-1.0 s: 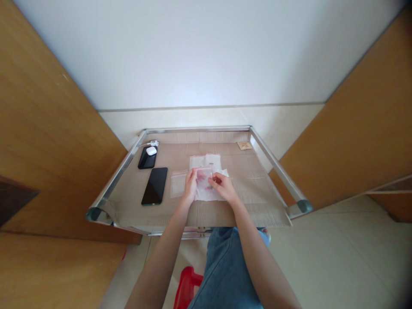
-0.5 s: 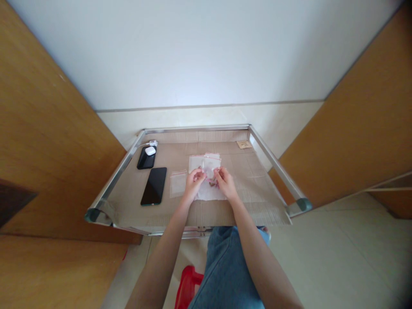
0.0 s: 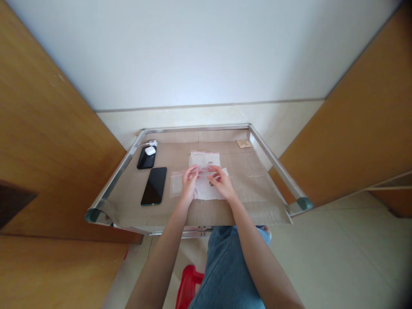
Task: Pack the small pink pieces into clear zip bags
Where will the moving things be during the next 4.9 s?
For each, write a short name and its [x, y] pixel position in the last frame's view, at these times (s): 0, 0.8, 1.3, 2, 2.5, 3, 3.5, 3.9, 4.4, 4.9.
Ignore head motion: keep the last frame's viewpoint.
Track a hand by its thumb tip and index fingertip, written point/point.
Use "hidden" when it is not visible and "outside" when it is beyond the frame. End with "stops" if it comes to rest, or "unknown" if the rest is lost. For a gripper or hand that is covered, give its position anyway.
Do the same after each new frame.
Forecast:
clear zip bag with red seal: [177, 184] [177, 184] [180, 180] [181, 180] [202, 182] stops
left hand: [199, 171]/[197, 166] [199, 172]/[189, 163] [184, 179]/[178, 173] [184, 183]/[178, 171] [203, 187]/[205, 173] [205, 188]/[208, 176] [210, 190]/[202, 171] [208, 188]/[203, 172] stops
right hand: [208, 176]/[209, 168] [206, 186]/[205, 176] [209, 180]/[208, 174] [211, 178]/[210, 174] [209, 177]/[208, 177] [207, 181]/[207, 182] [208, 179]/[208, 180] [204, 182]/[205, 182] [206, 180]/[206, 182] [219, 177]/[219, 176]

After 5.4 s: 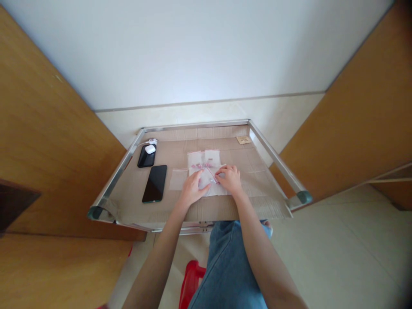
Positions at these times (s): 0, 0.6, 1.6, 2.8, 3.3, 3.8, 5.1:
left hand: [209, 185]/[204, 171] [210, 185]/[204, 170] [209, 185]/[205, 172] [210, 184]/[205, 172] [210, 184]/[205, 172] [206, 180]/[203, 169] [208, 185]/[202, 182]

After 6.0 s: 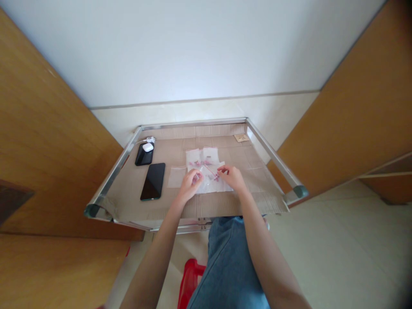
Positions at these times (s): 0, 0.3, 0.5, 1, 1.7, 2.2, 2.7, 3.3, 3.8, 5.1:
left hand: [203, 177]/[203, 177] [203, 176]/[203, 177] [203, 177]/[203, 178] [203, 178]/[203, 179] [203, 177]/[203, 178] [202, 177]/[203, 177] [203, 177]/[204, 177] [203, 177]/[204, 176] [203, 177]/[204, 177] [208, 184]/[204, 169]
right hand: [219, 172]/[218, 171] [217, 175]/[216, 174] [217, 172]/[216, 172] [212, 172]/[212, 176] [213, 170]/[211, 173] [219, 176]/[217, 176] [214, 173]/[212, 174] [214, 173]/[209, 174] [212, 176]/[210, 176] [219, 173]/[218, 172]

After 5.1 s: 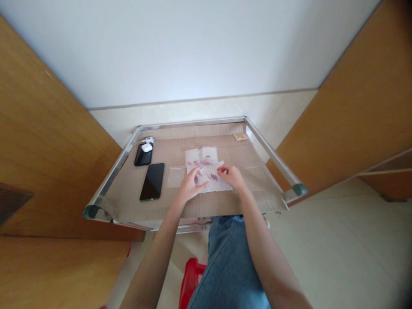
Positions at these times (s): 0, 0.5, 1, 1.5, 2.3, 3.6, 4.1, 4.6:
left hand: [208, 183]/[203, 168] [207, 182]/[201, 174] [208, 184]/[203, 174] [208, 183]/[203, 174] [208, 183]/[203, 174] [206, 179]/[201, 171] [198, 172]/[197, 170] [196, 172]/[195, 169]
right hand: [218, 172]/[217, 171] [215, 175]/[215, 176] [211, 171]/[210, 173] [209, 174]/[208, 176] [216, 172]/[213, 173] [209, 175]/[210, 176] [215, 173]/[213, 169] [212, 176]/[212, 174]

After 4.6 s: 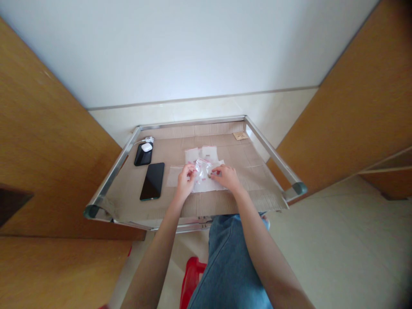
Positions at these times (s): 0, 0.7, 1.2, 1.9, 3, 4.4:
right hand: [212, 175]/[212, 173] [213, 173]/[213, 174] [211, 174]/[212, 174] [214, 162]/[215, 163] [212, 168]/[212, 166] [210, 169]/[208, 164]

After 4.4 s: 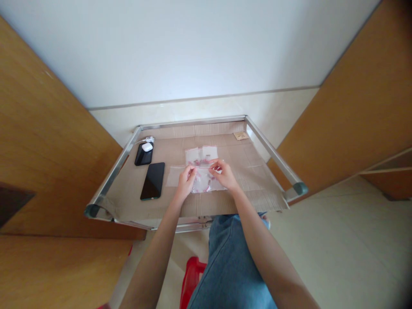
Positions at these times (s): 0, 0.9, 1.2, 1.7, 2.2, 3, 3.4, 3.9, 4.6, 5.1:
clear zip bag with red seal: [202, 179] [201, 180] [200, 181] [200, 182] [201, 181] [202, 180] [202, 179] [201, 180] [200, 179] [197, 170]
left hand: [197, 169]/[198, 173] [201, 174]/[200, 174] [201, 174]/[202, 174] [201, 174]/[202, 173] [201, 175]/[201, 174] [199, 173]/[201, 173] [198, 171]/[200, 172] [200, 173]/[201, 173] [197, 170]/[199, 172] [189, 167]/[190, 164]
right hand: [210, 169]/[209, 164] [206, 172]/[203, 167] [205, 174]/[202, 170] [205, 173]/[200, 170] [206, 173]/[202, 170] [210, 171]/[206, 166] [211, 170]/[207, 166] [208, 171]/[205, 166] [206, 171]/[204, 165] [203, 173]/[205, 159]

